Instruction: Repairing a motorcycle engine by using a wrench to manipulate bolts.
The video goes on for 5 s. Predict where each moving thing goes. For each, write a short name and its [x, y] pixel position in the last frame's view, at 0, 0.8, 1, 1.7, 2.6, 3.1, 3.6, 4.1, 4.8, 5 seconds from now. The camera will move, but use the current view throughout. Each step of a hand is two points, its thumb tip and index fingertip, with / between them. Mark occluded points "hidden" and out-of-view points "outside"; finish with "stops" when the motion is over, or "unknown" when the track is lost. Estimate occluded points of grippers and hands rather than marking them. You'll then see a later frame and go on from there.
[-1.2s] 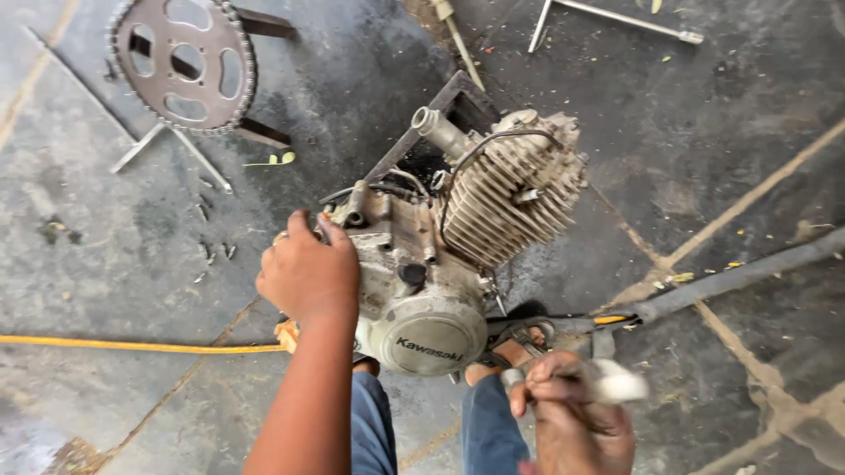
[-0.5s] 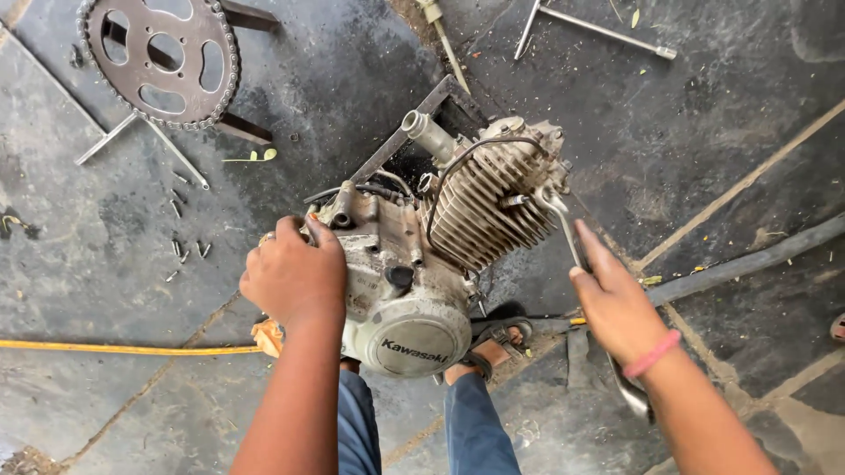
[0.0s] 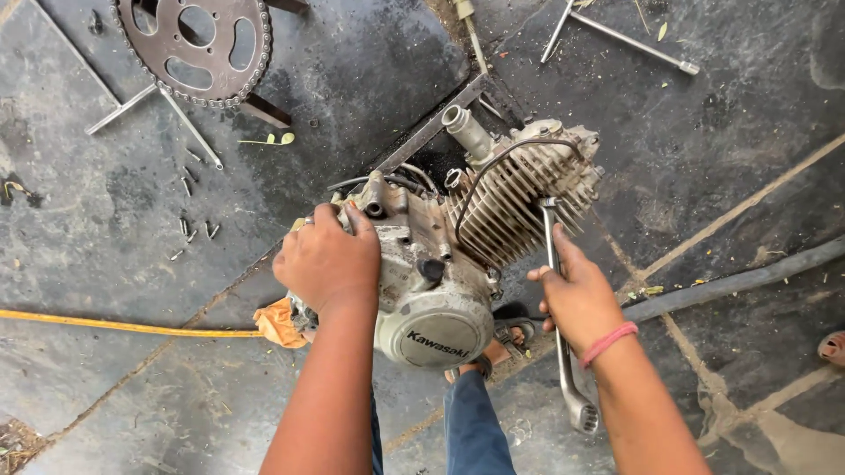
steel combination wrench: [561, 314] [581, 300] [593, 298] [562, 300] [589, 291] [577, 285] [525, 282] [497, 265] [548, 289] [570, 293]
left hand: [347, 212]/[328, 222] [354, 207]/[337, 221] [355, 205]/[339, 214] [356, 201]/[337, 207] [361, 192]/[346, 201] [359, 195]/[346, 206] [354, 191]/[341, 199] [362, 190]/[348, 199] [358, 198]/[347, 207] [360, 200]/[347, 209]
right hand: [539, 278]/[552, 229] [578, 302]/[585, 251] [591, 321]/[593, 300] [533, 316]/[533, 310] [570, 310]/[584, 298] [585, 297]/[566, 304] [531, 275]/[515, 302] [504, 253]/[487, 276] [551, 285]/[539, 318] [572, 287]/[572, 328]

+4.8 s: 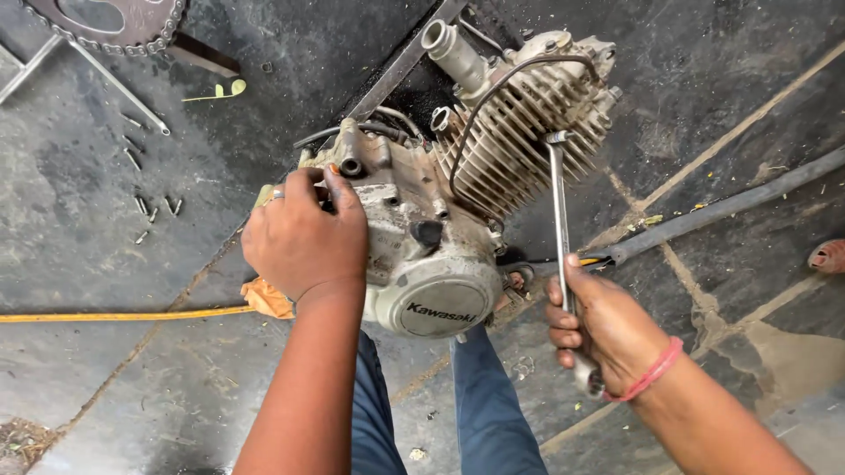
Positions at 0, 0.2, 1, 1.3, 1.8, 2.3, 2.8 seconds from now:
steel combination wrench: [565, 264] [588, 264] [598, 272] [572, 271] [561, 269] [591, 270] [550, 295]
left hand: [328, 174]/[315, 186] [330, 176]/[316, 188] [331, 178]/[317, 193] [327, 177]/[310, 196] [324, 191]/[303, 203] [340, 203]/[322, 224] [349, 210]/[319, 212]
right hand: [569, 258]/[557, 298] [591, 257]/[592, 304] [586, 300]/[596, 305] [562, 313]/[564, 314] [559, 313]/[569, 313] [588, 321]/[584, 335] [544, 309]/[539, 315]

